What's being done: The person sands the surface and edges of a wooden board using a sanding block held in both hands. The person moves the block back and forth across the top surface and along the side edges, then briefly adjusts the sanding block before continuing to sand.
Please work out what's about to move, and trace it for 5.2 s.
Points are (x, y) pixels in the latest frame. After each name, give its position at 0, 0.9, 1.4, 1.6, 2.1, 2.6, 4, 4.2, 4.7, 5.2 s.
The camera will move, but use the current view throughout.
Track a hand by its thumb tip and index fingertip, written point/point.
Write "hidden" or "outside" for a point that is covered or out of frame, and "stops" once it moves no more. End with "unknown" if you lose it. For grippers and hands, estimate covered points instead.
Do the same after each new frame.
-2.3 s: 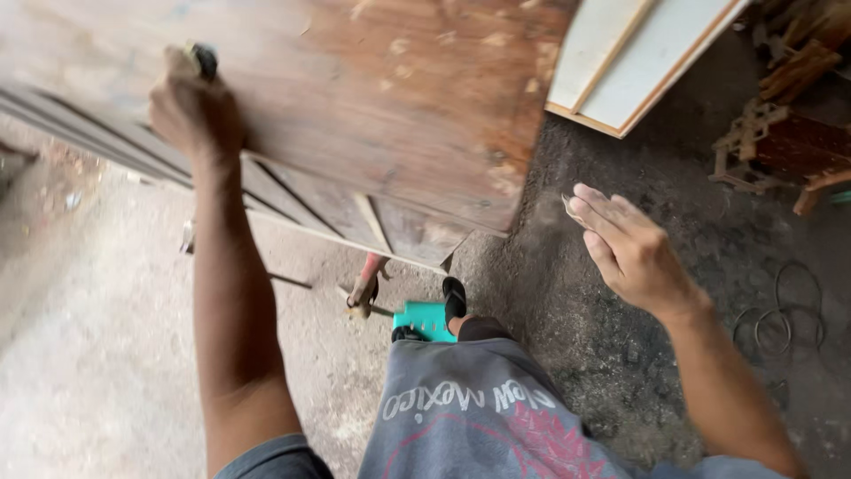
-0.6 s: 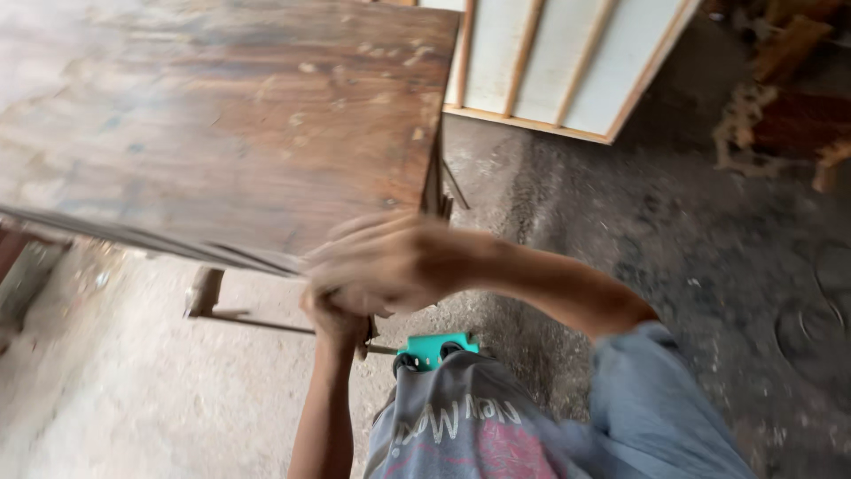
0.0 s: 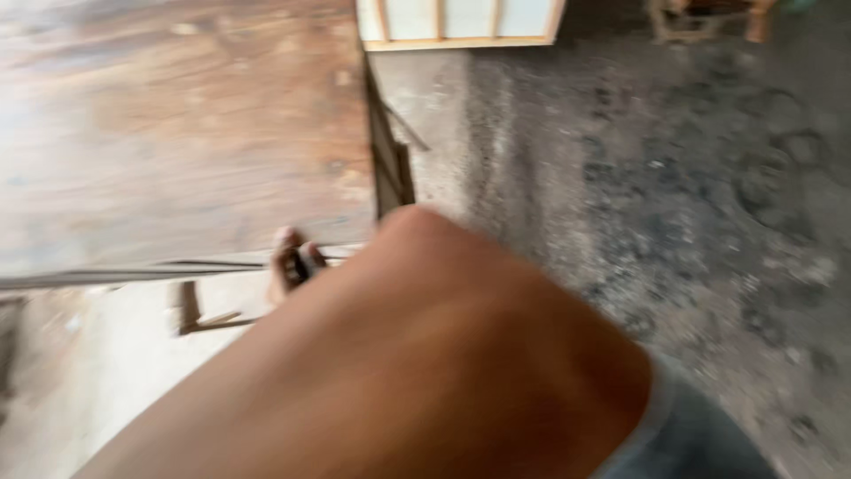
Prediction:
dark folded sandpaper wad: (298, 265) (345, 330) (343, 333) (333, 334) (334, 287) (332, 268) (322, 264) (328, 268) (326, 271) (328, 278)
tan sandpaper piece: hidden (373, 323) (380, 327) (378, 322) (380, 265) (373, 247) (367, 241) (369, 241) stops
left hand: (299, 280)/(277, 267) (370, 320)/(364, 307) (369, 331)/(365, 312) (361, 322)/(355, 308) (349, 291)/(346, 267) (349, 273)/(346, 248) (333, 262)/(331, 244) (324, 272)/(335, 247) (338, 270)/(340, 244) (332, 278)/(341, 258)
right hand: (320, 398)/(290, 400) (402, 332)/(382, 322) (398, 340)/(380, 324) (394, 332)/(374, 318) (385, 307)/(365, 277) (376, 281)/(359, 258) (374, 272)/(356, 253) (374, 274)/(357, 253) (376, 277)/(360, 255) (381, 279)/(365, 258)

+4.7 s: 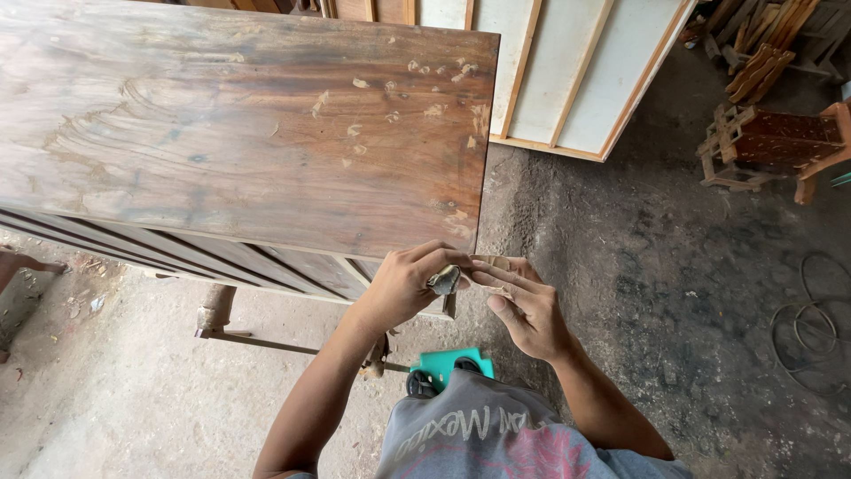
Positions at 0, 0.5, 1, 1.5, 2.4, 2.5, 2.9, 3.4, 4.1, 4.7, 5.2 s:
left hand: (452, 283)/(465, 260) (445, 288)/(463, 272) (445, 289)/(465, 269) (461, 283)/(465, 261) (460, 289)/(465, 268) (457, 291)/(466, 269) (456, 287)/(465, 263) (454, 291)/(466, 267) (451, 295)/(468, 268) (447, 294)/(469, 271) (468, 291)/(467, 270)

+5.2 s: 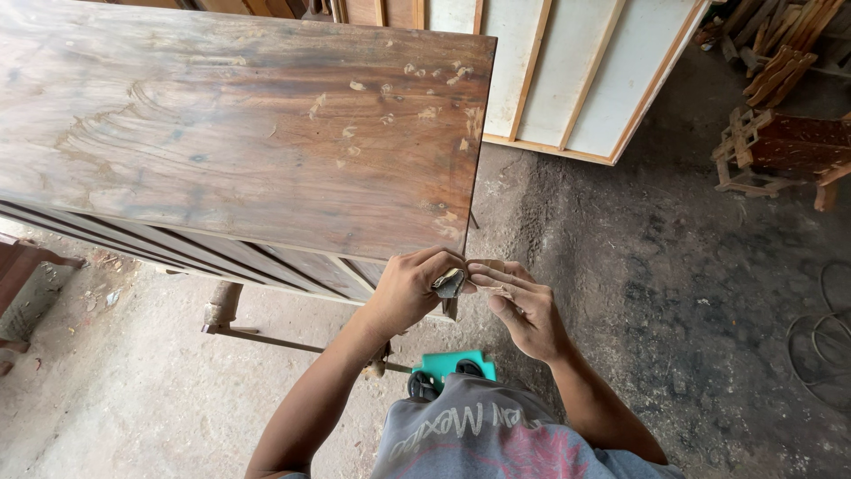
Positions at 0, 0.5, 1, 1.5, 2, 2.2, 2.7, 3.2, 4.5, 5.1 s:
dark folded sandpaper wad: (448, 282) (452, 278) (452, 276) (453, 275) (454, 273) (453, 273) (464, 273) (467, 268) (455, 255) (443, 101)
tan sandpaper piece: (487, 273) (487, 269) (487, 271) (487, 271) (488, 271) (488, 272) (492, 269) (498, 267) (504, 246) (483, 174)
left hand: (466, 291)/(465, 270) (463, 283)/(464, 264) (467, 281)/(460, 265) (459, 281)/(463, 260) (456, 281)/(460, 257) (457, 281)/(461, 257) (465, 275)/(466, 259) (469, 272)/(468, 257) (479, 254)/(463, 240) (436, 105)/(433, 103)
right hand: (488, 296)/(475, 277) (488, 293)/(476, 274) (486, 294)/(474, 277) (486, 293)/(475, 273) (486, 293)/(474, 271) (487, 292)/(475, 270) (495, 292)/(484, 267) (501, 290)/(489, 266) (517, 260)/(500, 241) (490, 162)/(483, 163)

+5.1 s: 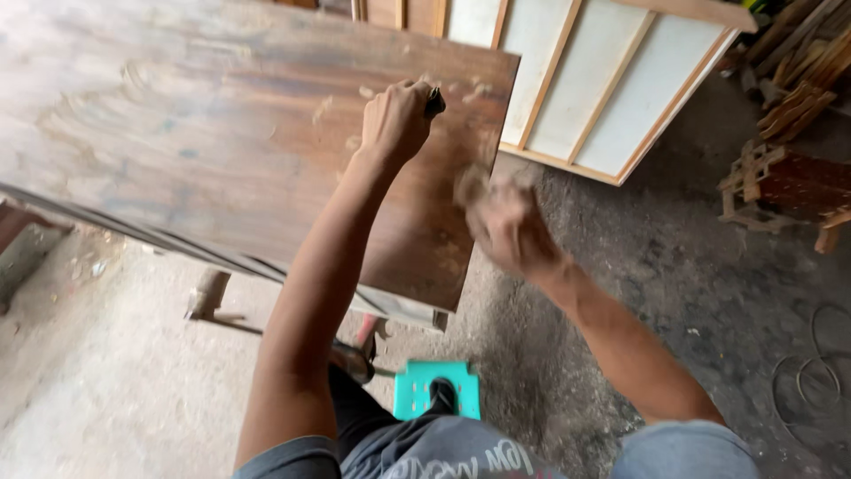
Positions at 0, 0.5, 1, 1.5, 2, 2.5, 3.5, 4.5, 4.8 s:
dark folded sandpaper wad: (433, 102) (427, 95) (428, 95) (433, 95) (434, 93) (438, 81) (434, 82) (422, 75) (422, 77)
tan sandpaper piece: (471, 186) (480, 143) (456, 180) (459, 189) (478, 150) (475, 145) (478, 145) (495, 101) (506, 95)
left hand: (425, 107)/(423, 104) (425, 90)/(420, 91) (429, 87)/(422, 91) (431, 87)/(425, 89) (433, 88)/(426, 88) (433, 79)/(426, 82) (430, 79)/(423, 86) (413, 70)/(407, 72) (416, 72)/(409, 74)
right hand: (478, 174)/(471, 174) (475, 162)/(465, 167) (462, 167)/(470, 179) (488, 150)/(497, 170) (488, 146)/(487, 144) (460, 175)/(470, 175) (484, 152)/(486, 158) (488, 134)/(481, 115) (499, 136)/(493, 122)

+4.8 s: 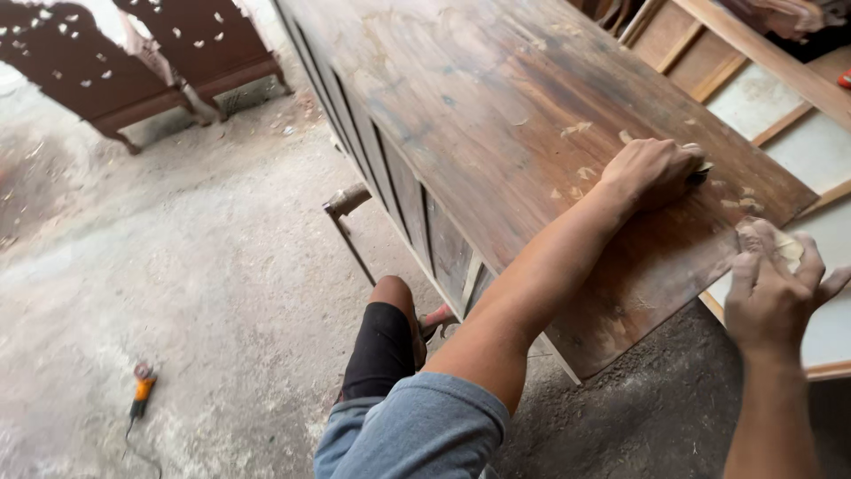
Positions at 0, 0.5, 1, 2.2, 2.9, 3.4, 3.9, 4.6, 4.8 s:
dark folded sandpaper wad: (698, 173) (697, 149) (703, 175) (697, 162) (565, 194) (567, 200) (569, 206) (573, 202) (575, 201)
tan sandpaper piece: (782, 249) (730, 270) (762, 213) (692, 280) (619, 308) (607, 271) (616, 316) (601, 287) (653, 350)
left hand: (696, 165)/(687, 162) (695, 137)/(694, 137) (703, 168)/(688, 165) (691, 182)/(680, 183) (562, 203)/(575, 185) (561, 208)/(576, 190) (564, 204)/(574, 191) stops
right hand: (738, 280)/(739, 261) (710, 281)/(699, 264) (737, 232)/(734, 226) (659, 321)/(648, 304) (603, 331)/(591, 310) (613, 310)/(598, 286) (625, 329)/(607, 304) (609, 320)/(598, 298) (659, 357)/(641, 342)

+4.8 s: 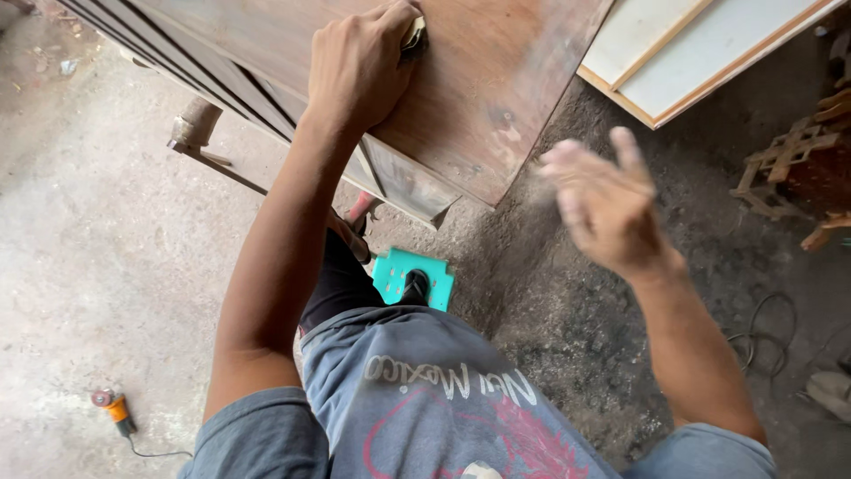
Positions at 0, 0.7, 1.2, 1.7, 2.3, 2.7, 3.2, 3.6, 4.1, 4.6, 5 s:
dark folded sandpaper wad: (415, 36) (411, 55) (419, 48) (434, 65) (431, 64) (431, 80) (441, 73) (437, 66) (429, 55) (429, 65) (433, 70)
tan sandpaper piece: (553, 170) (531, 176) (516, 180) (492, 154) (467, 126) (481, 124) (499, 122) (533, 123) (576, 125) (492, 137) (480, 148)
left hand: (406, 42)/(407, 25) (402, 51)/(402, 36) (407, 46)/(400, 41) (428, 68)/(423, 48) (418, 71)/(415, 57) (419, 81)/(416, 65) (429, 74)/(425, 63) (425, 63)/(417, 57) (419, 57)/(415, 46) (420, 66)/(419, 42) (425, 79)/(423, 56)
right hand: (561, 175)/(540, 168) (500, 179)/(482, 153) (523, 192)/(501, 167) (503, 172)/(486, 149) (481, 157)/(467, 134) (508, 168)/(492, 146) (501, 155)/(484, 132) (502, 165)/(484, 145) (573, 141)/(562, 107) (501, 174)/(493, 150) (474, 195)/(459, 176)

